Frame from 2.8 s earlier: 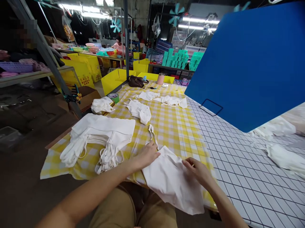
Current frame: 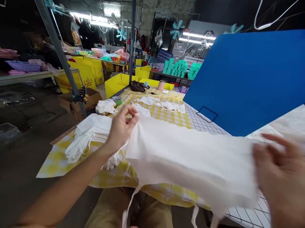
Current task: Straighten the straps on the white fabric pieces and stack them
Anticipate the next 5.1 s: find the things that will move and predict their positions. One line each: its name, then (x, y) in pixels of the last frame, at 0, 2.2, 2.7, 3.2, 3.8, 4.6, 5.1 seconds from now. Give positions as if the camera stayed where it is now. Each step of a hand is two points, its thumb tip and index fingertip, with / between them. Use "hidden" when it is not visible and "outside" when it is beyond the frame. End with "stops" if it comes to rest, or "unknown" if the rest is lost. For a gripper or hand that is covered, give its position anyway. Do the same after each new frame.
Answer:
white strappy camisole: (191, 161) (164, 150) (164, 150) (164, 150) (168, 147) stops
left hand: (139, 118)/(137, 116) (190, 182)/(188, 165) (189, 179)/(189, 165) (195, 192)/(202, 188) (186, 163)/(190, 158) (190, 165)/(188, 170) (191, 167)/(186, 174)

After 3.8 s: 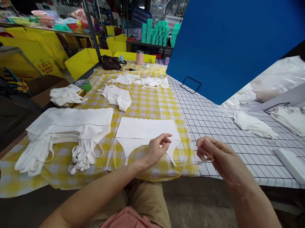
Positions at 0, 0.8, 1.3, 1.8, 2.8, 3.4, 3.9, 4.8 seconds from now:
left hand: (169, 144)/(173, 137) (172, 146)/(171, 151) (173, 149)/(169, 155) (163, 143)/(164, 142) (162, 136)/(164, 137) (162, 136)/(163, 138) (160, 137)/(163, 138) (132, 142)/(139, 134)
right hand: (203, 138)/(197, 148) (171, 145)/(173, 154) (169, 148)/(173, 152) (169, 142)/(166, 143) (167, 136)/(165, 140) (166, 135)/(164, 139) (167, 141)/(167, 140) (134, 186)/(134, 179)

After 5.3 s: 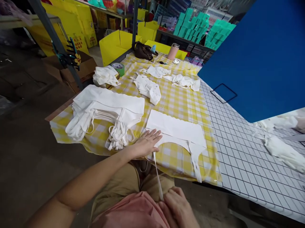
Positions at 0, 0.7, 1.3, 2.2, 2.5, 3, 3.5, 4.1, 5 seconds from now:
left hand: (157, 149)/(161, 137) (190, 158)/(190, 161) (169, 141)/(169, 141) (166, 131)/(164, 131) (164, 130)/(163, 131) (165, 130)/(163, 131) (165, 130)/(163, 131) (166, 130)/(162, 131) (159, 130)/(164, 132)
right hand: (162, 201)/(166, 214) (187, 154)/(183, 154) (183, 142)/(177, 142) (172, 134)/(168, 131) (171, 132)/(165, 129) (171, 132)/(165, 129) (172, 132)/(166, 129) (171, 132)/(166, 129) (168, 147)/(162, 145)

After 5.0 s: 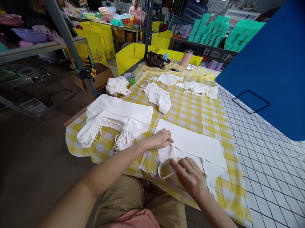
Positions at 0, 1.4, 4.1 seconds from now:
white strappy camisole: (191, 146) (226, 115) (111, 123)
left hand: (167, 142)/(172, 145) (182, 94)/(178, 93) (62, 78)/(70, 83)
right hand: (176, 165)/(169, 161) (275, 131)/(271, 132) (172, 109)/(173, 120)

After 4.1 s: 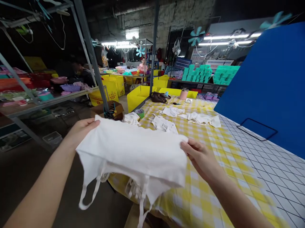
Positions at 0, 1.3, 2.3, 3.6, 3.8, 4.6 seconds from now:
white strappy camisole: (133, 155) (134, 142) stops
white strappy camisole: (164, 125) (176, 139) (224, 211) (227, 218) (240, 207) (198, 185)
left hand: (103, 122)/(104, 124) (161, 156)/(164, 145) (192, 204)/(191, 192) outside (202, 220)/(199, 225) (179, 196)/(188, 205)
right hand: (181, 143)/(183, 152) (191, 135)/(192, 140) outside (222, 179)/(218, 183) (280, 178)/(270, 172) (217, 174)/(208, 170)

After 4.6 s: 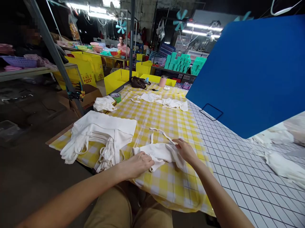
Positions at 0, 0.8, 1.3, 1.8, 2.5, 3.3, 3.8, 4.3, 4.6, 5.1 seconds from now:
white strappy camisole: (160, 154) (160, 156) (167, 147) (181, 153) (164, 166) (174, 156) (237, 173) (198, 160) (169, 151) (168, 147)
left hand: (143, 163)/(150, 168) (141, 166)/(147, 169) (137, 148)/(136, 154) (145, 139)/(133, 147) (136, 182)/(139, 176) (143, 139)/(137, 138) (153, 119)/(141, 110) (149, 120)/(150, 115) (145, 134)/(149, 126) (148, 134)/(151, 125)
right hand: (176, 145)/(171, 143) (176, 147)/(176, 149) (205, 138)/(207, 139) (207, 142)/(210, 140) (200, 172)/(196, 171) (209, 153)/(210, 156) unknown

